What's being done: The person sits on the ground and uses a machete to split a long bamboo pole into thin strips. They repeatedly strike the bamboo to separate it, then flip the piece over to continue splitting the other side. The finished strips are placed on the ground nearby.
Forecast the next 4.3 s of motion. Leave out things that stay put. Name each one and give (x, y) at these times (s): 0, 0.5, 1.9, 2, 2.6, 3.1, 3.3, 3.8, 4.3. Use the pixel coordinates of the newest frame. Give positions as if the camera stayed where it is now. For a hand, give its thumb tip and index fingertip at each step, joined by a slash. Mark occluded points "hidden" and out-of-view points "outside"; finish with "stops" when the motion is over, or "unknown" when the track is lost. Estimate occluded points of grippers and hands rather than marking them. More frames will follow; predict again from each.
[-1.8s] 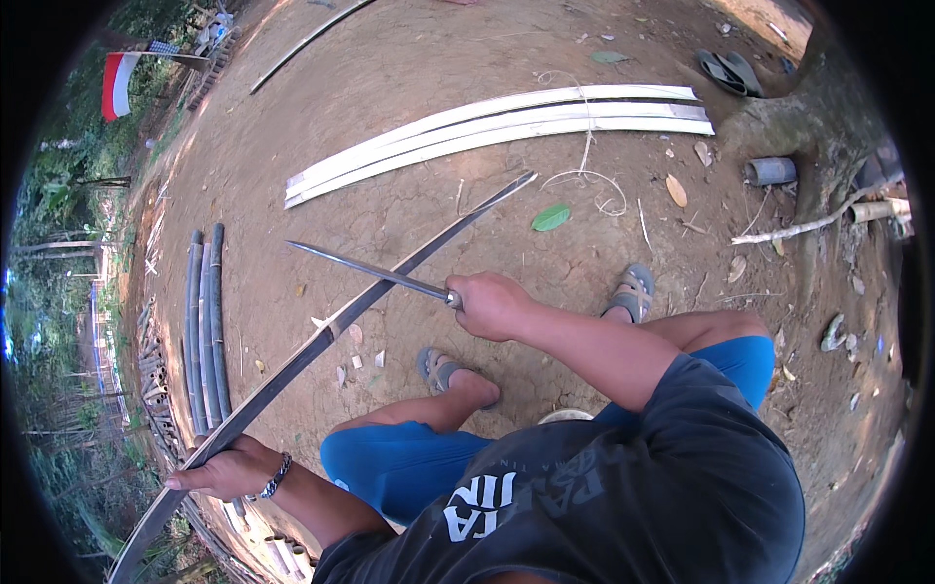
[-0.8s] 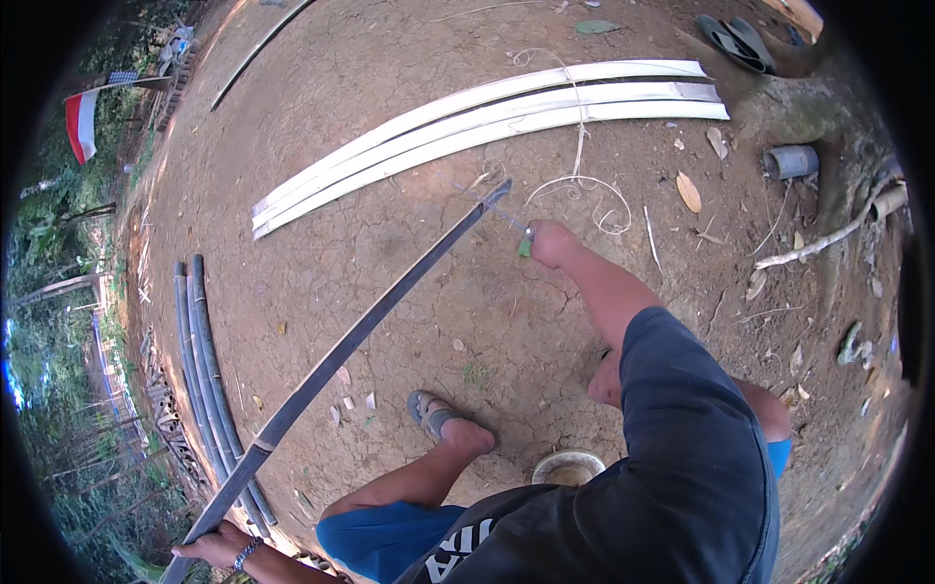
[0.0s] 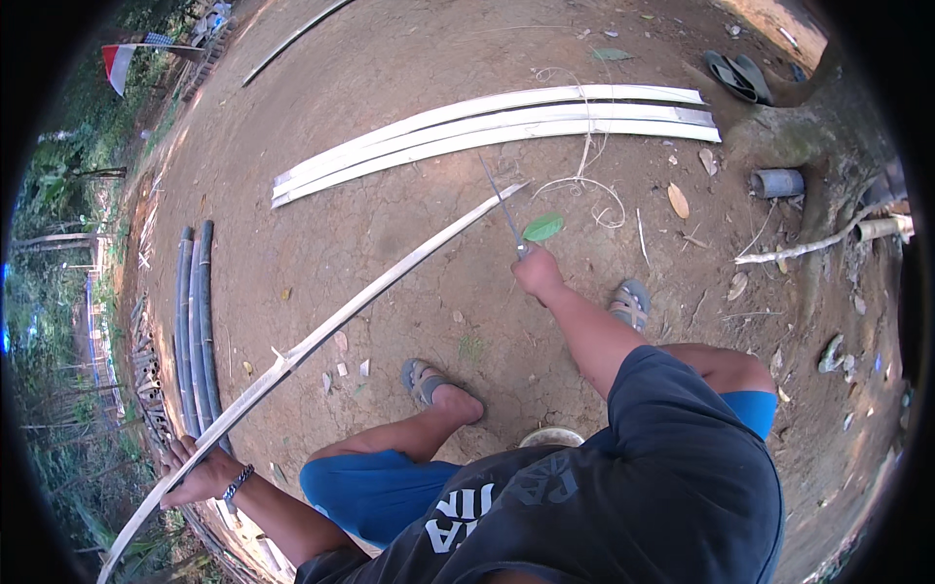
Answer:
machete: (508, 216) (397, 308) (489, 232) (469, 238) (491, 233) (509, 224) (519, 228) (524, 218) (540, 234)
long split bamboo strip with dark outer skin: (286, 362) (304, 373) (235, 391) (234, 398) (220, 415) (228, 420) (225, 419) (221, 412) (246, 349)
left hand: (162, 508)/(169, 464) (181, 541)/(178, 494) (100, 506)/(127, 480) (102, 504)/(131, 481) (97, 497)/(120, 473) (111, 508)/(136, 487) (111, 507)/(130, 476) (105, 493)/(122, 453) (99, 477)/(92, 448)
right hand: (520, 268)/(523, 262) (456, 363)/(456, 351) (524, 270)/(521, 264) (513, 276)/(510, 270) (535, 264)/(531, 260) (545, 261)/(542, 257) (544, 261)/(543, 258) (552, 261)/(554, 257) (524, 277)/(526, 278)

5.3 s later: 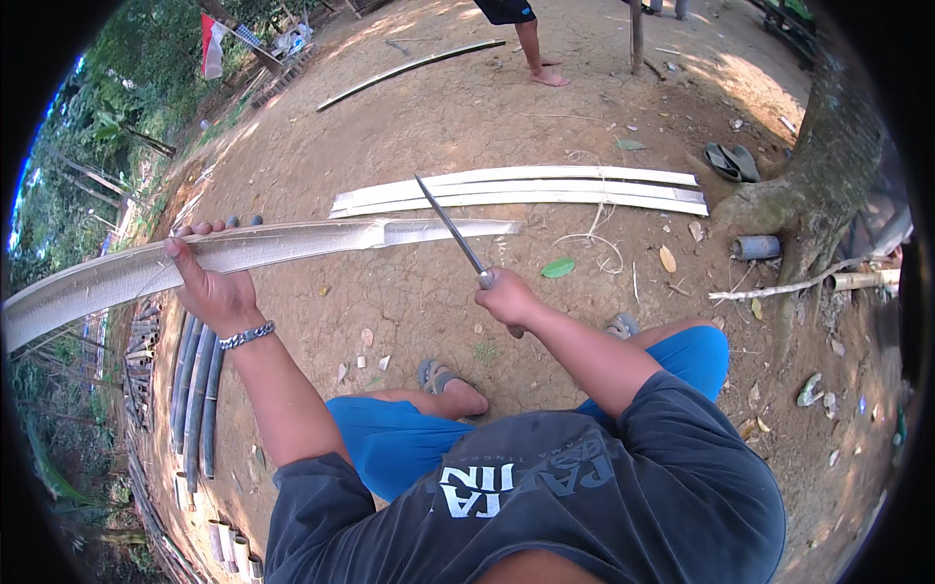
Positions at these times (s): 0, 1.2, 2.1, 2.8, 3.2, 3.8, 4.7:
machete: (459, 238) (395, 265) (413, 267) (418, 278) (392, 286) (425, 268) (414, 278)
long split bamboo strip with dark outer skin: (365, 234) (378, 267) (379, 278) (367, 293) (365, 289) (369, 288) (345, 308)
left hand: (170, 244)/(189, 226) (183, 342)/(201, 322) (204, 355)/(213, 336) (170, 377)/(184, 355) (158, 372)/(176, 352) (160, 377)/(180, 362) (146, 367)/(163, 359)
right hand: (479, 295)/(483, 293) (464, 308)/(462, 301) (466, 311)/(464, 304) (465, 328)/(464, 321) (461, 326)/(459, 318) (477, 314)/(473, 307) (485, 294)/(480, 291)

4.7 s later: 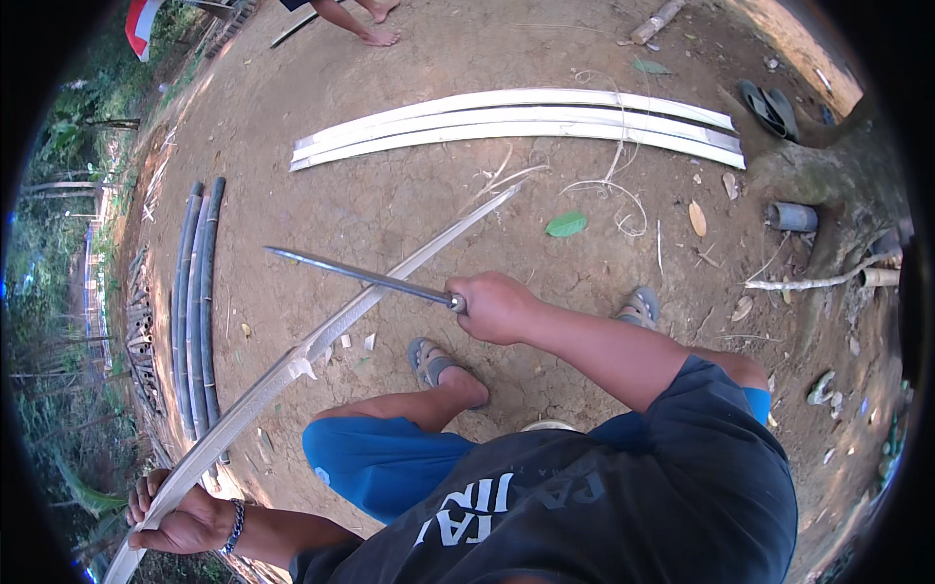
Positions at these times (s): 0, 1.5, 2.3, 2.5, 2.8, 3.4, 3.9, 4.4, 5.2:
machete: (383, 280) (497, 196) (552, 193) (537, 202) (432, 225) (385, 265) (362, 286) (418, 241) (478, 201)
long split bamboo strip with dark outer skin: (297, 362) (234, 372) (231, 367) (247, 351) (271, 324) (297, 354) (291, 359) (273, 356) (230, 362)
left hand: (135, 542)/(141, 523) (91, 483)/(101, 469) (94, 470)/(104, 456) (96, 465)/(102, 443) (103, 490)/(98, 449) (128, 510)/(130, 492) (130, 521)/(136, 507) (117, 503)/(124, 493) (80, 469)/(85, 460)
right hand: (479, 297)/(473, 288) (535, 236)/(532, 231) (567, 232)/(568, 229) (536, 240)/(539, 236) (469, 285)/(471, 275) (463, 310)/(455, 301) (461, 308)/(452, 300) (496, 271)/(489, 265) (533, 235)/(529, 232)

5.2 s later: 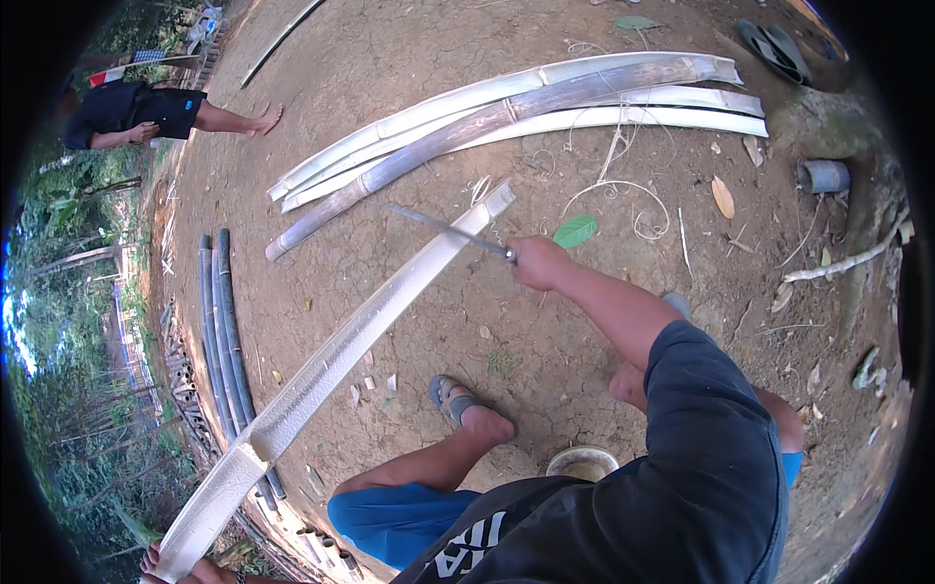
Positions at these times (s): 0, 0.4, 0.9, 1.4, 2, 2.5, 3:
machete: (463, 235) (527, 211) (536, 203) (539, 270) (428, 300) (607, 299) (635, 370)
long split bamboo strip with dark outer skin: (251, 453) (240, 450) (241, 450) (290, 431) (304, 473) (337, 441) (368, 403)
left hand: (146, 567)/(148, 560) (135, 560)/(138, 550) (142, 549)/(141, 540) (202, 563)/(194, 529) (264, 537)/(256, 517) (270, 460)/(282, 444) (305, 401)/(317, 395)
right hand: (531, 262)/(527, 258) (549, 244)/(547, 241) (557, 242)/(559, 238) (507, 288)/(507, 296) (428, 306)/(426, 328) (511, 345)/(514, 329) (617, 342)/(602, 331)

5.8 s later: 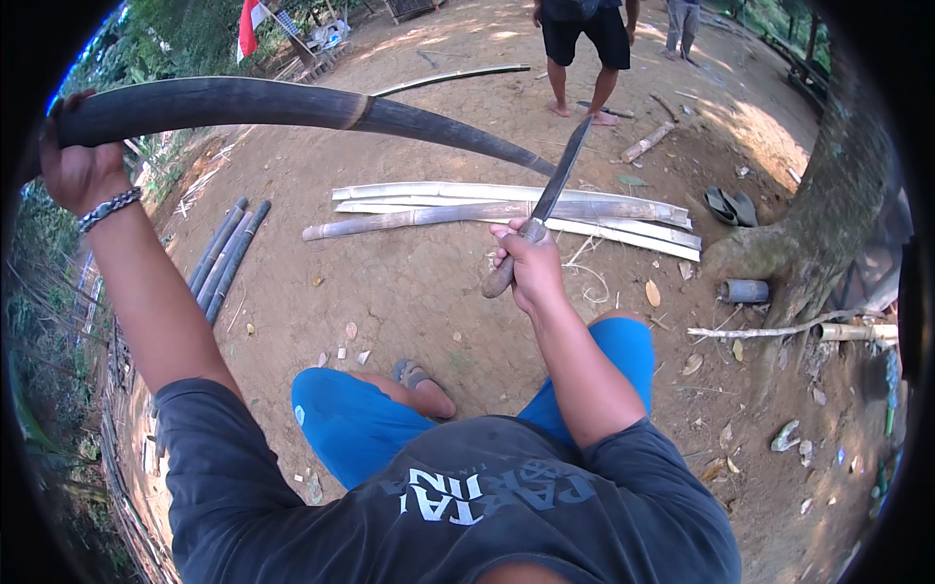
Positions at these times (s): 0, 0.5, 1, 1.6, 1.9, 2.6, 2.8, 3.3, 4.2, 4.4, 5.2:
machete: (552, 190) (534, 199) (479, 210) (447, 259) (488, 257) (490, 260) (473, 260) (406, 314) (420, 293) (404, 297) (434, 282)
long split bamboo strip with dark outer skin: (351, 111) (393, 126) (390, 209) (408, 260) (449, 250) (457, 250) (447, 254) (446, 249) (431, 256) (441, 252) (443, 249)
right hand: (499, 234)/(512, 227) (493, 255)/(507, 247) (477, 279)/(489, 269) (482, 327)/(492, 319) (515, 322)/(523, 317) (525, 323)/(528, 315) (515, 330)/(515, 322) (480, 349)/(479, 341) (485, 339)/(485, 328) (468, 352)/(466, 340) (491, 336)/(492, 327)

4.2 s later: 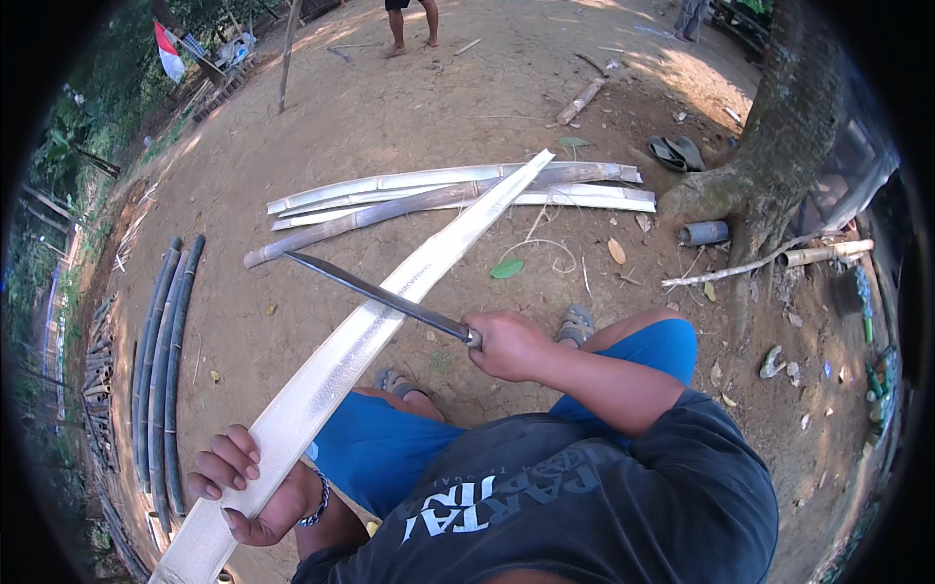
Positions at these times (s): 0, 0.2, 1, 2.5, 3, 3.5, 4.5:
machete: (399, 305) (386, 315) (411, 289) (409, 240) (508, 221) (576, 192) (580, 260)
long split bamboo strip with dark outer skin: (419, 270) (429, 263) (433, 259) hidden hidden (533, 198) (606, 271)
right hand: (481, 341)/(477, 328) (470, 360)/(464, 348) (485, 336)/(483, 325) (473, 308)/(466, 295) (541, 315)/(540, 303) (576, 282)/(581, 272) (589, 349)/(594, 339)

